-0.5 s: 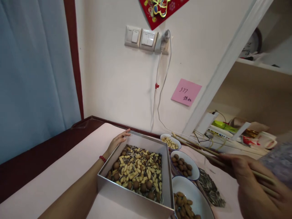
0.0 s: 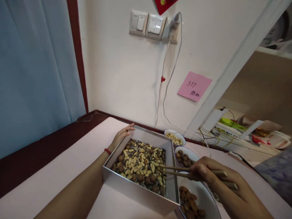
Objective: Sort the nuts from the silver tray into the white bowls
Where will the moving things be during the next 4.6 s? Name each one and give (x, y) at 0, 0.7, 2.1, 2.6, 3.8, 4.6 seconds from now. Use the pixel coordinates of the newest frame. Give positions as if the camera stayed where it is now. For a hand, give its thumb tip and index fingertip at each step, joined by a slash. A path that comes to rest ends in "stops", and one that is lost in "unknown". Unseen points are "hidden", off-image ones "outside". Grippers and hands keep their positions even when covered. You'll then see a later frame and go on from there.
pair of wooden chopsticks: (197, 174) (186, 171) (174, 165) (177, 163) (185, 167) (218, 155)
pale shelled peanut: hidden hidden hidden hidden (157, 161) (174, 130)
right hand: (198, 167)/(193, 175) (188, 165)/(185, 174) (177, 160)/(173, 166) (184, 158)/(178, 161) (186, 162)/(185, 173) (224, 153)/(216, 151)

